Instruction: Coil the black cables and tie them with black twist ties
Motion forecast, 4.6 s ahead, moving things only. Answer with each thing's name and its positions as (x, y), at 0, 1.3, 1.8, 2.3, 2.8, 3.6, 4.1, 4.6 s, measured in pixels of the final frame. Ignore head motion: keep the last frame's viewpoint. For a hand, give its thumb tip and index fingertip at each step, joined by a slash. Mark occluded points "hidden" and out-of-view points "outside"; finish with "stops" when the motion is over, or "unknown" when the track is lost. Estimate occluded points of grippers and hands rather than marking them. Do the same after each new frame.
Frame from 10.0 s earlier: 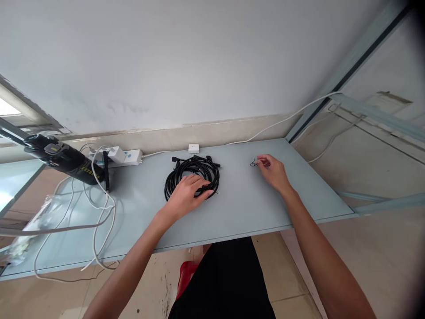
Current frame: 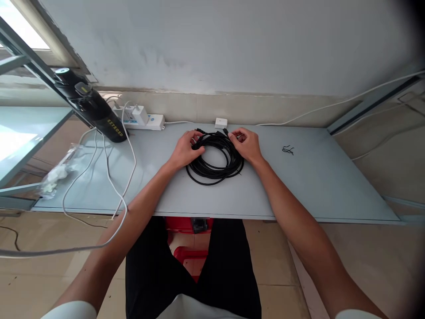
coiled black cable: (215, 154) (192, 129) (222, 135) (231, 144) (235, 135) (303, 176) (321, 189) hidden
left hand: (201, 148)/(202, 136) (167, 120)/(165, 114) (196, 129)/(193, 128) (214, 144)/(209, 137) (221, 122)/(212, 124) (279, 160)/(267, 165) (295, 181)/(285, 182) (217, 133)/(217, 136)
right hand: (228, 134)/(230, 138) (218, 148)/(217, 154) (239, 122)/(240, 122) (232, 128)/(237, 122) (240, 124)/(242, 116) (298, 146)/(299, 157) (312, 165)/(310, 164) unknown

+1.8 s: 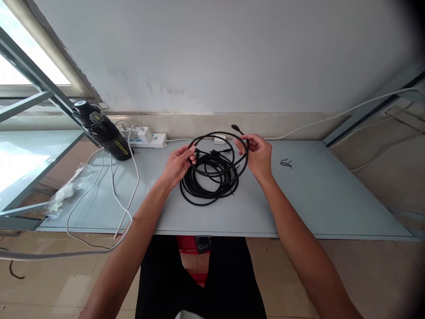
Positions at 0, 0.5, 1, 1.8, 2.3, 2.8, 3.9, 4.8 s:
coiled black cable: (219, 155) (228, 161) (230, 155) (299, 192) (322, 203) hidden (330, 198) (330, 198)
left hand: (196, 148)/(194, 146) (214, 160)/(208, 154) (219, 142)/(211, 143) (277, 174)/(266, 179) (296, 195)/(286, 196) (216, 150)/(216, 152) (200, 160)/(196, 161) (201, 159)/(200, 156)
right hand: (236, 140)/(237, 139) (230, 146)/(234, 139) (236, 142)/(238, 134) (294, 161)/(297, 171) (313, 178)/(311, 177) unknown

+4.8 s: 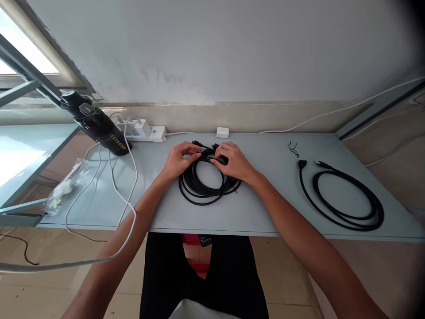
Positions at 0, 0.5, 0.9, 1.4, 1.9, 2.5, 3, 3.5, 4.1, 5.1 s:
left hand: (202, 154)/(201, 151) (201, 155)/(199, 150) (202, 157)/(200, 152) (203, 159)/(203, 155) (204, 157)/(201, 153) (208, 158)/(203, 154) (208, 163)/(208, 160) (208, 162)/(208, 162) stops
right hand: (213, 160)/(218, 162) (212, 159)/(217, 162) (212, 160)/(217, 162) (212, 160)/(216, 162) (212, 162)/(216, 164) (203, 163)/(204, 162) (206, 159)/(206, 159) (208, 158)/(210, 159) (206, 163)/(208, 162) (206, 162)/(207, 160)

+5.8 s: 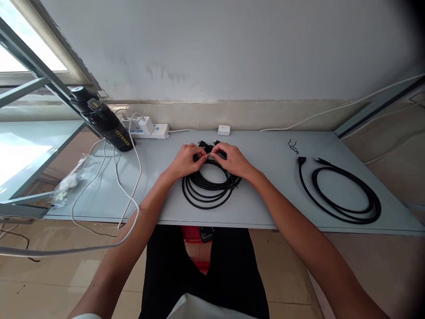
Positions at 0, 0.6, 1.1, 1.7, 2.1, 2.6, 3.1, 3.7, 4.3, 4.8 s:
coiled black cable: (207, 183) (208, 182) (208, 181) (207, 177) (204, 157) (204, 158) (200, 164) (198, 159) stops
black twist tie: (210, 156) (214, 154) (222, 141) (278, 134) (276, 137) (274, 140) stops
left hand: (208, 157)/(207, 160) (208, 162)/(211, 157) (207, 162)/(211, 160) (208, 158)/(205, 154) (195, 142)/(189, 142) (199, 144)/(195, 136) (215, 154)/(211, 152) (216, 158)/(211, 139) (208, 147)/(204, 137) (207, 146)/(204, 136)
right hand: (212, 155)/(212, 157) (215, 152)/(216, 154) (222, 139)/(223, 143) (280, 129)/(284, 133) (249, 122)/(245, 134) (222, 142)/(225, 145) (216, 148)/(219, 151) (216, 145)/(221, 150) (215, 148)/(211, 144) (215, 148)/(218, 151)

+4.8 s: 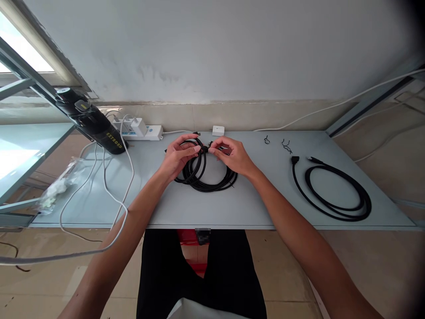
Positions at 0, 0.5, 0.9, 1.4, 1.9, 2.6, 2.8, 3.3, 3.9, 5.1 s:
left hand: (200, 148)/(197, 137) (200, 149)/(198, 138) (204, 153)/(201, 141) (206, 155)/(203, 143) (202, 150)/(199, 140) (199, 147)/(194, 137) (198, 146)/(192, 136) (198, 146)/(194, 136) (201, 149)/(198, 139) (198, 142)/(201, 141)
right hand: (208, 149)/(212, 152) (212, 145)/(213, 147) (211, 146)/(212, 147) (210, 150)/(211, 146) (211, 148)/(213, 145) (214, 147)/(208, 144) (214, 148)/(206, 143) (211, 151)/(205, 151) (209, 148)/(209, 148) (201, 159)/(205, 158)

